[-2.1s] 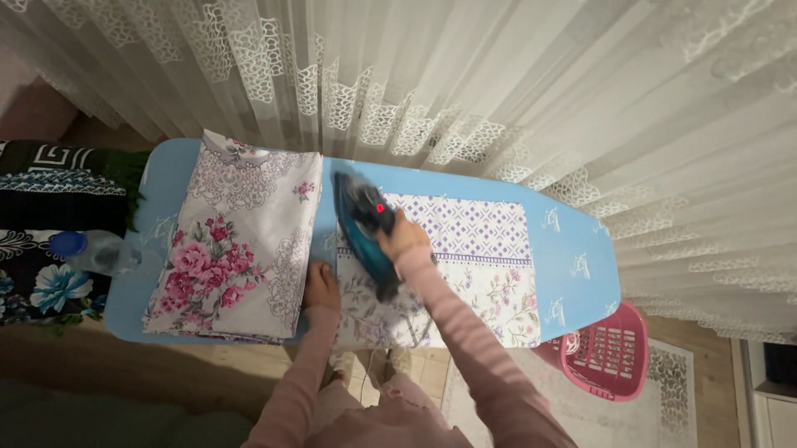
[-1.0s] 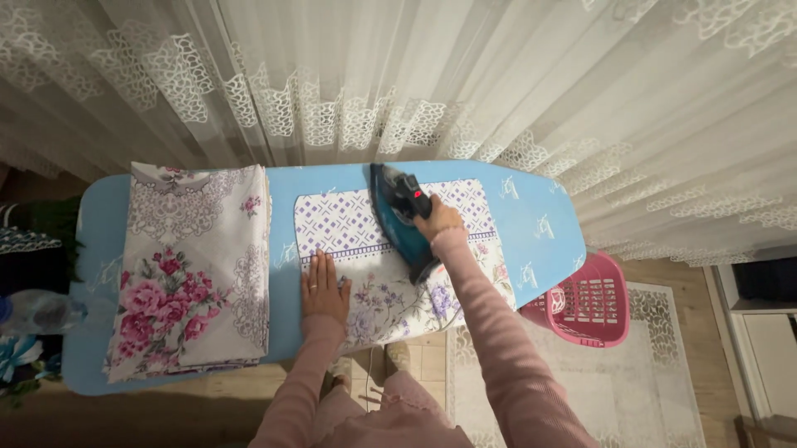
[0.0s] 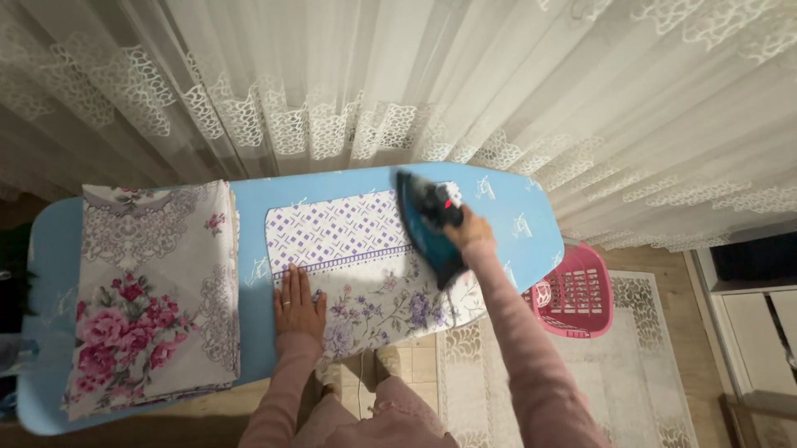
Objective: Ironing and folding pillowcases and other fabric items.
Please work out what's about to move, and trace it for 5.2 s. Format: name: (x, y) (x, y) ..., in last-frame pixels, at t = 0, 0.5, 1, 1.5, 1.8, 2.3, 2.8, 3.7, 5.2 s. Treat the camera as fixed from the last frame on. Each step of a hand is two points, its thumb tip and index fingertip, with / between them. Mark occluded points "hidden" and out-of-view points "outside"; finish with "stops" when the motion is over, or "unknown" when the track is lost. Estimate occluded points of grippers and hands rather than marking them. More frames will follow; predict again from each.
teal and black steam iron: (430, 225) (449, 273) (464, 241) (468, 268) (477, 221) (434, 309) (421, 207) (360, 229) (487, 247)
left hand: (323, 292)/(300, 267) (325, 291)/(303, 265) (322, 293)/(300, 268) (323, 292)/(300, 267) (321, 296)/(298, 270) (323, 294)/(301, 269) (320, 295)/(297, 271) (288, 309)/(263, 284) (309, 307)/(288, 283)
right hand: (447, 228)/(460, 210) (470, 286)/(485, 267) (480, 250)/(495, 237) (489, 282)/(507, 268) (487, 226)/(502, 220) (460, 320)/(469, 295) (436, 212)/(449, 197) (385, 229)/(391, 210) (499, 243)/(514, 236)

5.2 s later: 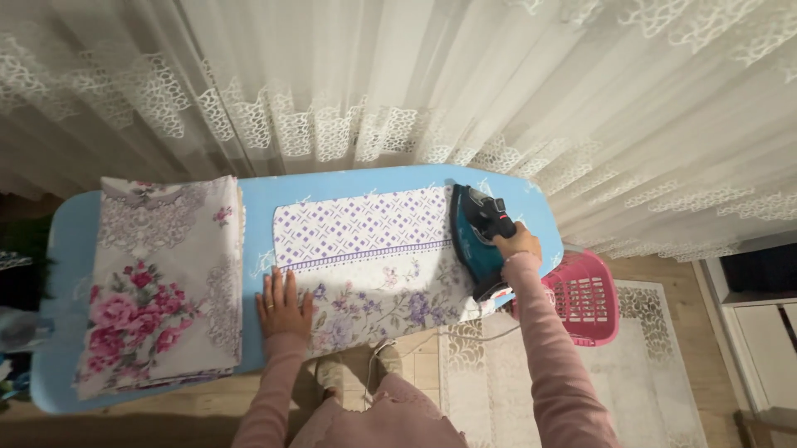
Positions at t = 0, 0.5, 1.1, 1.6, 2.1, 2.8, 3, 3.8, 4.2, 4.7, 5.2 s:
teal and black steam iron: (481, 236) (560, 203) (547, 246) stops
purple diamond and floral pillowcase: (374, 268) (403, 267) (398, 262) (393, 272) (413, 288) (382, 253) (376, 268) (377, 271) (372, 259) (365, 247) (372, 266)
left hand: (309, 294)/(289, 270) (304, 300)/(283, 279) (288, 316)/(267, 321) (280, 346)/(269, 352) (237, 217)/(211, 196) (267, 314)/(249, 302) (269, 342)/(249, 336) (277, 273)/(258, 285) (267, 239)/(259, 240) (281, 238)/(263, 235) (396, 345)/(404, 352)
right hand: (495, 236)/(510, 229) (540, 234)/(551, 234) (520, 267)/(527, 268) (478, 314)/(480, 317) (507, 183)/(503, 182) (470, 285)/(478, 284) (466, 303)/(478, 299) (438, 233)/(440, 222) (444, 207)/(454, 207) (431, 196)/(438, 188) (362, 207)/(364, 197)

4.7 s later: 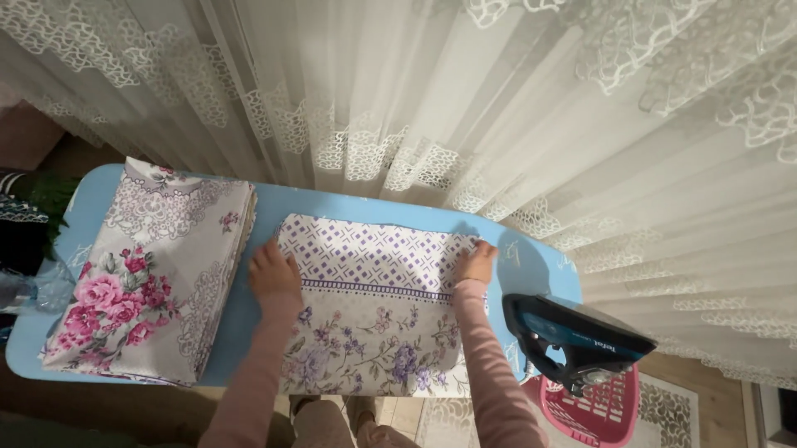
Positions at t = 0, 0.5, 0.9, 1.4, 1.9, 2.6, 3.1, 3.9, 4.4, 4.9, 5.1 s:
purple diamond and floral pillowcase: (374, 305) (376, 325) (353, 329) (353, 314) (359, 346) outside outside outside stops
left hand: (294, 256)/(277, 249) (384, 398)/(391, 407) (319, 363)/(323, 363) (263, 335)/(257, 334) (281, 373)/(274, 382) outside (150, 415)/(148, 403) outside outside outside outside
right hand: (464, 249)/(474, 242) (387, 243)/(392, 233) (403, 203)/(407, 199) (460, 296)/(466, 296) (440, 347)/(446, 346) (298, 206)/(307, 208) (221, 215)/(229, 196) outside outside outside outside

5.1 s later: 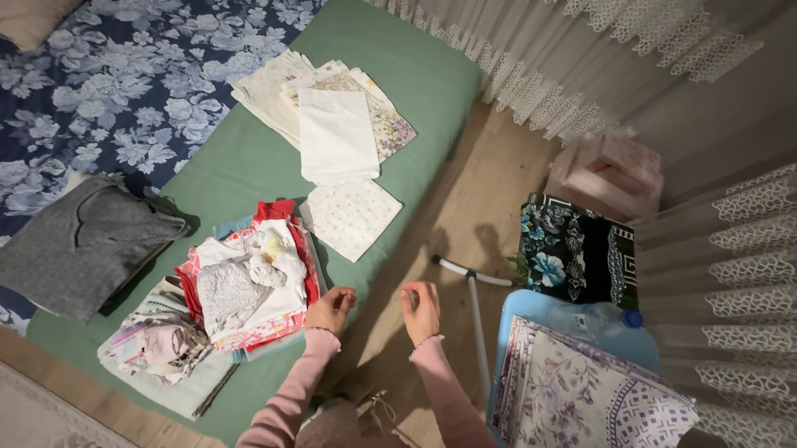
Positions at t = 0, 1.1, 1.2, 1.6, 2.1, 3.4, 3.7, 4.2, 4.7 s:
plain white folded cloth: (337, 136) (332, 126) (331, 123) (324, 128) (308, 96) (263, 83) (263, 83) (263, 83) hidden
beige scroll-patterned folded cloth: (390, 128) (390, 128) (390, 128) (390, 128) (390, 128) (327, 113) (325, 152) (313, 158) (312, 179)
left hand: (348, 295)/(351, 292) (298, 155)/(296, 158) (298, 153)/(292, 154) (302, 163)/(286, 168) (278, 125)/(276, 128) (306, 230)/(304, 230) (288, 190)/(307, 201) (288, 180)/(281, 186) (267, 201)/(254, 191)
right hand: (403, 293)/(407, 288) (345, 189)/(349, 176) (342, 185)/(350, 169) (354, 172)/(362, 175) (350, 123)/(350, 121) (352, 161)/(355, 169) (354, 201)/(352, 198) (367, 207)/(365, 202) (357, 246)/(356, 253)

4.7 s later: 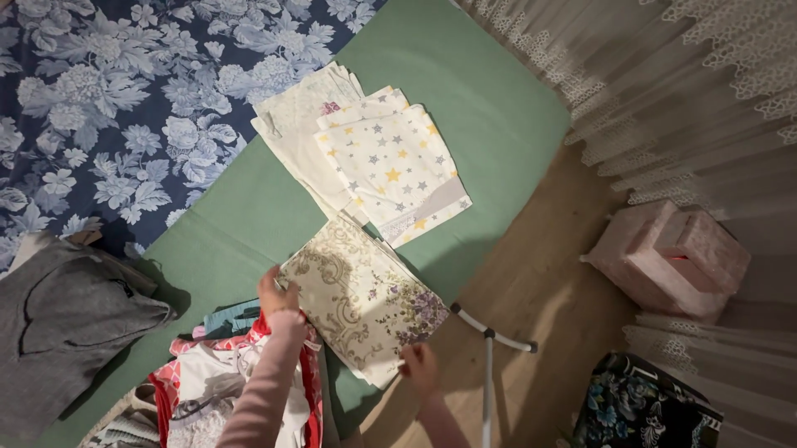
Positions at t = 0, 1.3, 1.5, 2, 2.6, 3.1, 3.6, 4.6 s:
beige scroll-patterned folded cloth: (361, 296) (405, 367) (405, 367) (405, 367) (405, 367) hidden hidden hidden
cream pillowcase with purple and pink flowers: (318, 115) (400, 249) (427, 295) outside outside outside outside outside
left hand: (295, 284)/(279, 269) (341, 236)/(337, 237) (349, 278)/(359, 269) (493, 405)/(500, 341) outside outside outside outside
right hand: (406, 347)/(403, 352) (437, 258)/(405, 255) (453, 276)/(413, 269) (539, 373)/(507, 338) outside outside outside outside

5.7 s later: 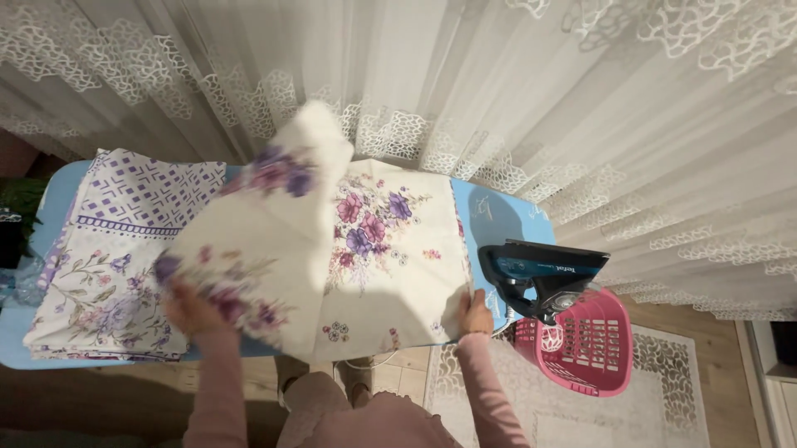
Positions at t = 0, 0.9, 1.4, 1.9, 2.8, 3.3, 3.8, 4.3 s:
teal and black steam iron: (542, 277) (542, 273) (535, 257) (452, 292) (451, 316) (414, 212) (428, 315) (388, 214)
cream pillowcase with purple and pink flowers: (326, 249) (298, 249) (295, 251) (289, 247) stops
left hand: (176, 279)/(182, 279) (347, 277)/(342, 247) (420, 297)/(416, 263) (390, 274)/(384, 249) (376, 270)/(364, 243) (373, 269)/(360, 242) (355, 272)/(342, 245) (350, 270)/(335, 244)
right hand: (465, 292)/(474, 296) (516, 297)/(533, 302) (534, 281)/(534, 288) (465, 258)/(463, 289) (459, 285)/(460, 317) (422, 167)/(425, 206) (433, 283)/(438, 315) (390, 169)/(399, 208)

